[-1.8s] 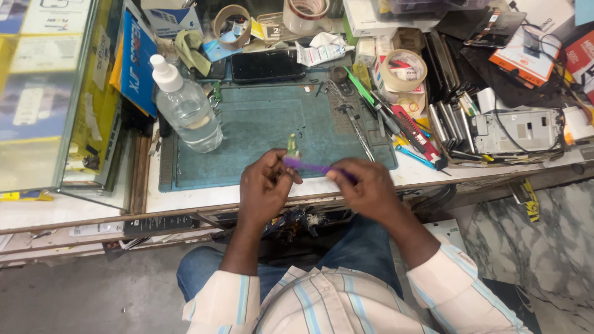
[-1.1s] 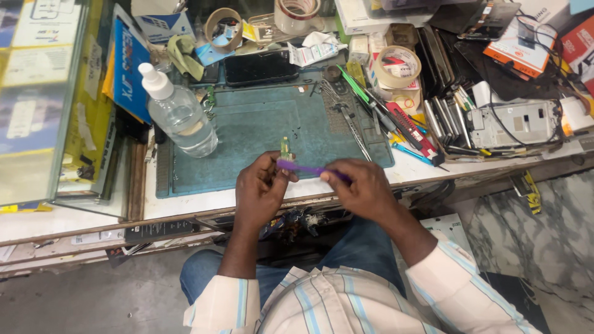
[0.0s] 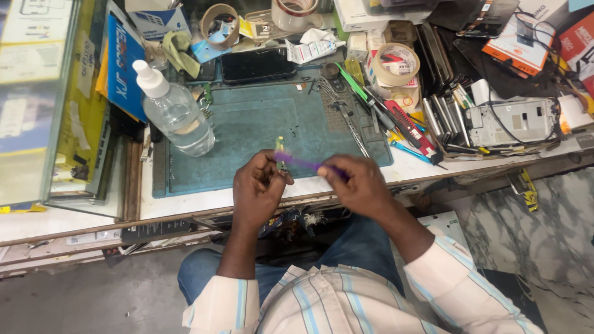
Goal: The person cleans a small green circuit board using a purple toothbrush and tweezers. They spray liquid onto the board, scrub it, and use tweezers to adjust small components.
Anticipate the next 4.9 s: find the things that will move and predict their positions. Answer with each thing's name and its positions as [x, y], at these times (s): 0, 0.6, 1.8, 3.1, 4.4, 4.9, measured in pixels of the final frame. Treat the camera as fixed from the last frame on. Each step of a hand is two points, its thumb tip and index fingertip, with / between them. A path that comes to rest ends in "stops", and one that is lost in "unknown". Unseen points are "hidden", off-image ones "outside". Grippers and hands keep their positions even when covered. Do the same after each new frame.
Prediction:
purple toothbrush: [311, 166] [313, 160] [324, 150] [308, 159] [329, 155] [328, 151]
small green circuit board: [280, 154] [273, 150] [268, 150] [282, 159] [262, 149] [264, 151]
left hand: [281, 172]/[285, 159] [275, 161]/[274, 150] [272, 156]/[277, 152] [278, 162]/[285, 144] [251, 162]/[259, 139] [253, 162]/[262, 141]
right hand: [319, 173]/[322, 171] [322, 169]/[323, 170] [328, 157]/[326, 159] [312, 166]/[317, 161] [335, 163]/[342, 162] [332, 159]/[338, 163]

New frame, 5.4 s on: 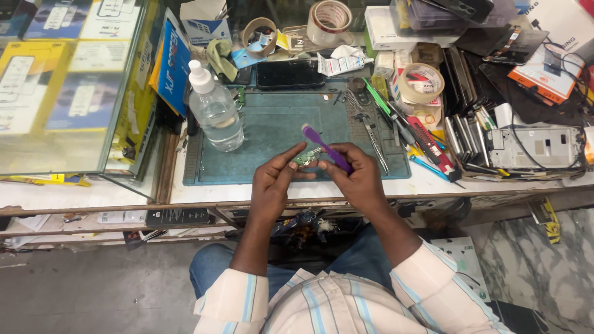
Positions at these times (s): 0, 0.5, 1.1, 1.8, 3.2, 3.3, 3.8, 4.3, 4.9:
purple toothbrush: [329, 149] [339, 143] [337, 147] [335, 147] [321, 163] [328, 160] [329, 156] [330, 154] [325, 161]
left hand: [297, 162]/[305, 144] [305, 165]/[316, 149] [304, 168]/[319, 152] [317, 176]/[323, 157] [300, 159]/[305, 148] [303, 157]/[306, 151] [302, 158]/[303, 151] [303, 156]/[304, 147] [302, 157]/[306, 147]
right hand: [324, 165]/[329, 150] [329, 160]/[331, 150] [329, 161]/[330, 150] [328, 162]/[330, 154] [332, 169]/[337, 168] [332, 166]/[339, 167] [334, 162]/[342, 166] [336, 160]/[345, 165] [332, 166]/[341, 168]

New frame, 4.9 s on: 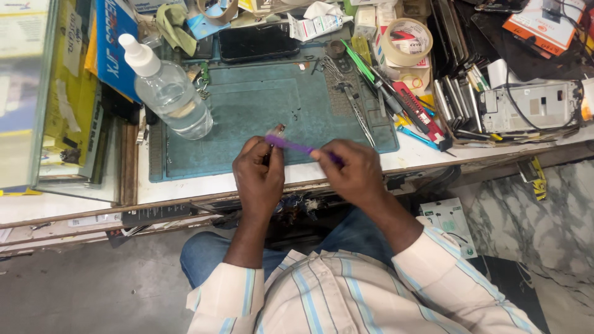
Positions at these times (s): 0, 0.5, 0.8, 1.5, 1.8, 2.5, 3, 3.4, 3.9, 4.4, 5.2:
purple toothbrush: [304, 149] [305, 149] [320, 125] [314, 118] stops
small green circuit board: [276, 135] [276, 138] [276, 139] [275, 140] [273, 143] [275, 142] [276, 140] [275, 140] [271, 139] [274, 142] [277, 148]
right hand: [313, 152]/[323, 153] [315, 151]/[324, 152] [333, 127]/[340, 129] [308, 69]/[310, 65] [303, 70]/[307, 69] [306, 71]/[307, 66] [297, 68]/[296, 64] [292, 67]/[293, 64] [294, 65]/[297, 63] [311, 119]/[312, 116] [301, 151]/[312, 148]

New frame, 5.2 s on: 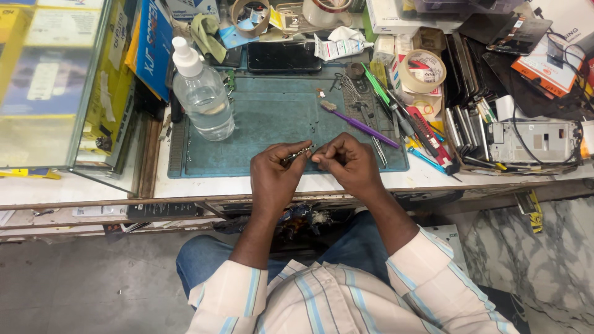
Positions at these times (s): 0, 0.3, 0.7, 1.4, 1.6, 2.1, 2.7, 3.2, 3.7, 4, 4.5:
right hand: [319, 158]/[329, 156] [315, 159]/[319, 152] [319, 155]/[320, 149] [315, 164]/[317, 156] stops

